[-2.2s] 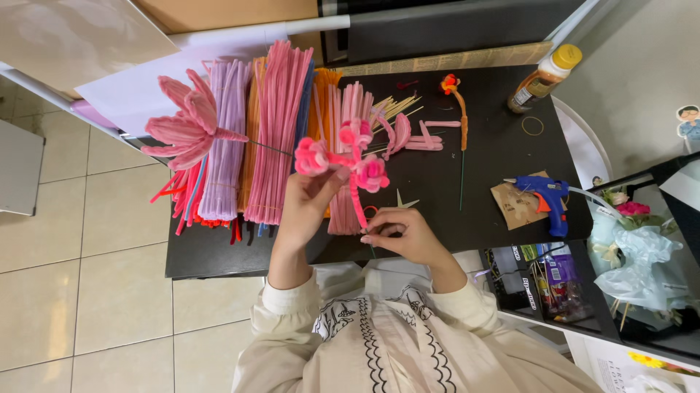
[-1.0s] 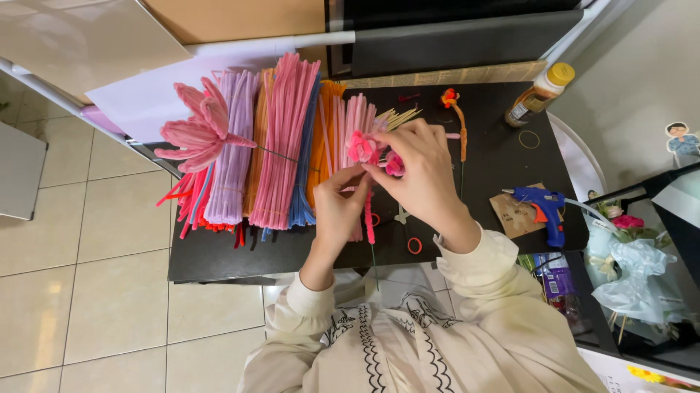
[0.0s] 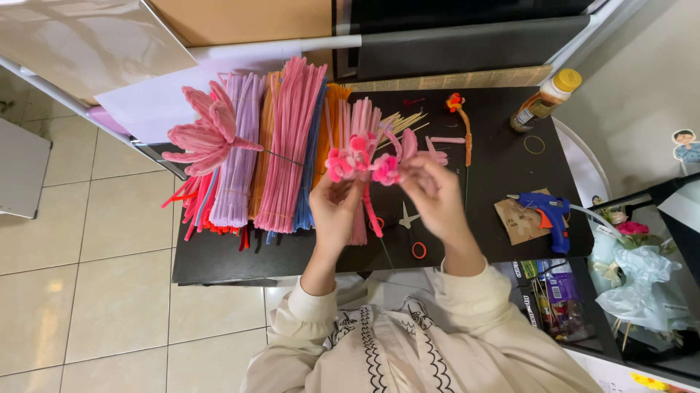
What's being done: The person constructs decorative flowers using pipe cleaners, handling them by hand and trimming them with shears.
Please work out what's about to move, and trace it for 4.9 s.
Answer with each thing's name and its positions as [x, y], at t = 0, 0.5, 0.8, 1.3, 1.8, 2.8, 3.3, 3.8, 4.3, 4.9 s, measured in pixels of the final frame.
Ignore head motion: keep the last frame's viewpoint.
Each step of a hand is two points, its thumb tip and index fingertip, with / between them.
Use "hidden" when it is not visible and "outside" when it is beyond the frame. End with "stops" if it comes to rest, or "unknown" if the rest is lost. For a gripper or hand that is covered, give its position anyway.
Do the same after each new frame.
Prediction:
pink three-bloom pipe cleaner flower: [361, 169] [363, 176] [364, 189] [361, 192] [362, 195] [370, 184] [382, 179] [397, 164] [405, 168] [405, 155]
left hand: [367, 175]/[361, 164] [374, 178]/[362, 168] [358, 189]/[358, 179] [353, 183]/[350, 169] [354, 188]/[349, 182] [345, 202]/[315, 168] [366, 216]/[336, 180] [355, 203]/[364, 193] [384, 213]/[388, 193] [401, 225]/[404, 216]
right hand: [398, 178]/[394, 165] [372, 200]/[368, 189] [372, 212]/[365, 205] [367, 222]/[361, 216] [365, 218]/[361, 208] [380, 204]/[375, 197] [384, 198]/[379, 193] [409, 190]/[393, 189] [415, 188]/[403, 185] [399, 177]/[389, 161]

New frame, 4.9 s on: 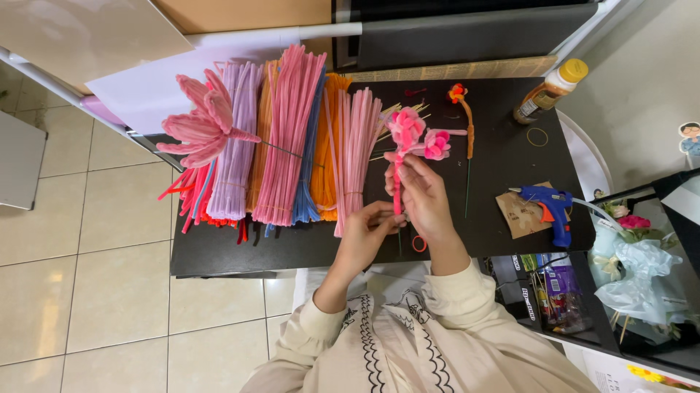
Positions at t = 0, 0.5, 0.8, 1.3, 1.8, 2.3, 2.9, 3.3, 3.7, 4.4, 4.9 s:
pink three-bloom pipe cleaner flower: [406, 147] [408, 147] [414, 142] [412, 123] [313, 79] [298, 120] [308, 116] [328, 104] [338, 114] [349, 150] [332, 120]
left hand: [401, 219]/[405, 210] [400, 218]/[405, 210] [399, 215]/[404, 205] [394, 199]/[393, 189] [311, 203]/[307, 188] [310, 136]/[296, 127] [316, 126]/[317, 125] [332, 137]/[333, 116] [347, 148]/[345, 126] [337, 156]/[342, 151] [341, 147]/[341, 136]
right hand: [400, 169]/[389, 154] [403, 158]/[401, 155] [407, 152]/[402, 150] [386, 188]/[387, 172] [331, 147]/[323, 129] [318, 166]/[311, 152] [329, 165]/[327, 154] [339, 184]/[335, 168] [352, 189]/[347, 181] [348, 193]/[343, 185] [344, 197]/[339, 190]

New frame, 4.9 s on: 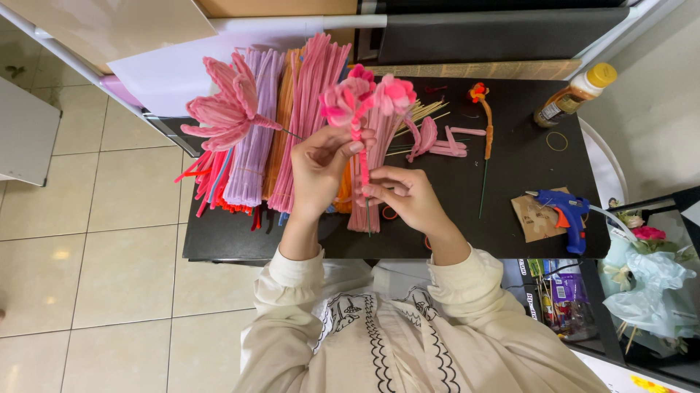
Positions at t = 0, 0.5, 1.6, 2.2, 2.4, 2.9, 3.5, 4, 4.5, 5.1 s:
pink three-bloom pipe cleaner flower: [359, 111] [349, 104] [390, 83] [395, 84] [400, 88] [401, 92] [380, 103] [374, 107] [355, 108] [365, 33]
left hand: [367, 139]/[368, 128] [356, 141]/[360, 118] [382, 174]/[394, 153] [388, 181]/[394, 152] [389, 181]/[394, 151] [391, 178]/[391, 153] [389, 152]/[388, 130] [383, 138]/[379, 120] [371, 136]/[372, 116] [339, 168]/[338, 157]
right hand: [363, 190]/[359, 182] [367, 205]/[366, 201] [377, 191]/[370, 187] [379, 187]/[377, 181] [378, 187]/[377, 182] [379, 183]/[381, 183] [371, 197]/[378, 191] [369, 194]/[374, 189] [368, 212]/[370, 201] [359, 126]/[361, 118]

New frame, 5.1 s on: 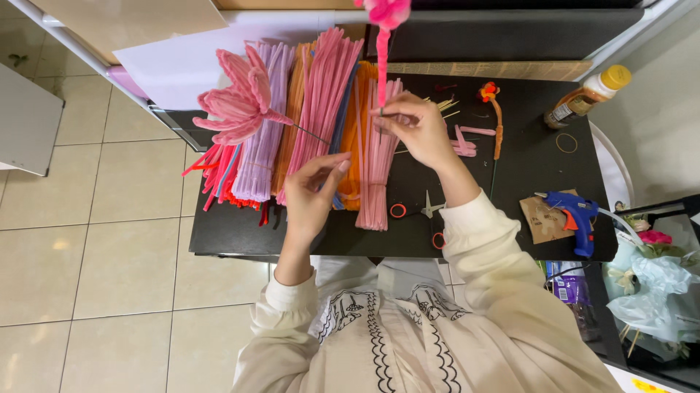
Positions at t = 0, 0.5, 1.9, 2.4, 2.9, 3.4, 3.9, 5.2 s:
pink three-bloom pipe cleaner flower: [384, 27] [337, 34] [316, 57] stops
orange pipe cleaner flower: [499, 118] [499, 118] [506, 111] [460, 87] [376, 116] [420, 78] [298, 161] [315, 101]
left hand: [350, 164]/[350, 154] [307, 185]/[311, 178] [314, 183]/[318, 179] [377, 181]/[375, 158] [383, 192]/[388, 187] [338, 206]/[342, 195] [326, 163]/[329, 159] [281, 181]/[282, 168]
right hand: [371, 122]/[373, 114] [335, 117]/[335, 112] [513, 118]/[512, 117] [440, 104]/[438, 93] [363, 142]/[357, 123] [396, 125]/[385, 104] [364, 197]/[362, 190] [330, 134]/[325, 132]

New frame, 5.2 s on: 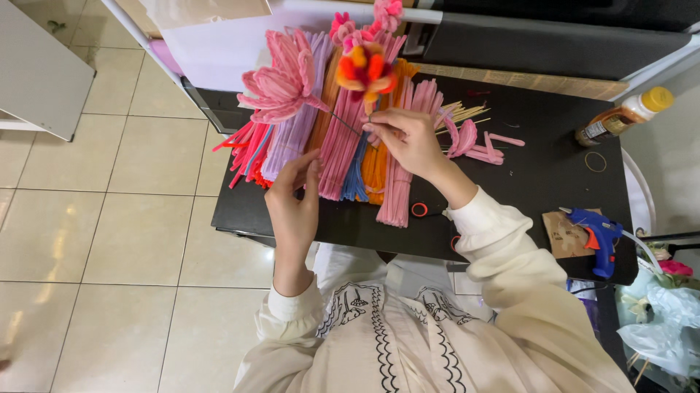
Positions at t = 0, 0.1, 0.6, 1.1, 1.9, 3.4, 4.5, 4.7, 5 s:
orange pipe cleaner flower: [367, 87] [344, 92] [338, 118] [302, 120] [299, 122] [294, 131] stops
stack of pink pipe cleaner petals: [465, 136] [465, 136] [465, 136] [465, 136] [465, 136] [452, 129] [467, 162] stops
left hand: [316, 165]/[319, 152] [314, 166]/[317, 154] [311, 166]/[314, 152] [326, 152]/[316, 135] [338, 137]/[323, 136] [342, 147]/[333, 144] [357, 204]/[363, 200] [427, 237]/[429, 189] [443, 246]/[454, 248]
right hand: [367, 126]/[362, 123] [363, 131]/[358, 131] [363, 144]/[355, 140] [355, 148]/[349, 147] [358, 154]/[350, 153] [450, 133]/[463, 125] [500, 175]/[495, 168] [485, 229]/[469, 217] [460, 249]/[449, 247]

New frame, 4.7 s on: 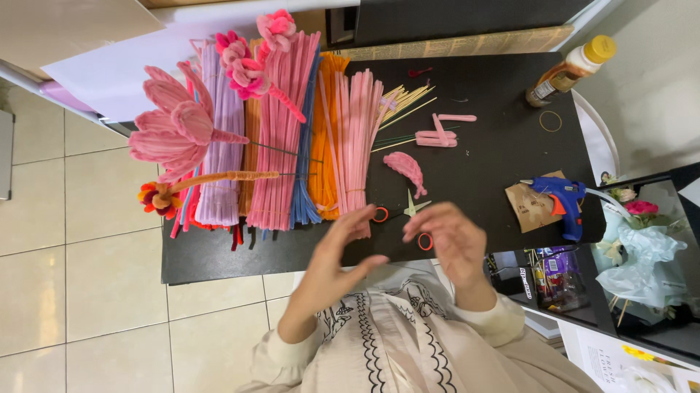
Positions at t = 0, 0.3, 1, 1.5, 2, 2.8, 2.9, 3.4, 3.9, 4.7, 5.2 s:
stack of pink pipe cleaner petals: [405, 168] [405, 168] [405, 173] [423, 173] [422, 200] [412, 210] [398, 226] [382, 209] [419, 184] [438, 188] [404, 196]
single pink pipe cleaner petal: hidden hidden hidden hidden hidden hidden hidden hidden [358, 203] [364, 216] [374, 221]
left hand: [383, 259]/[374, 208] [404, 261]/[415, 261] [263, 311]/[280, 314] [138, 301]/[142, 311] [362, 236]/[373, 235] [248, 260]/[254, 259] [339, 254]/[329, 217] [370, 209]/[369, 204] [361, 208]/[356, 194] [372, 218]/[369, 209] [388, 219]/[385, 202]
right hand: [440, 239]/[423, 228] [416, 273]/[404, 271] [405, 174]/[414, 160] [426, 174]/[439, 162] [426, 198]/[430, 183] [416, 204]/[421, 186] [402, 218]/[404, 203] [399, 205]/[403, 188] [416, 188]/[425, 169] [425, 196]/[426, 186] [393, 207]/[398, 198]

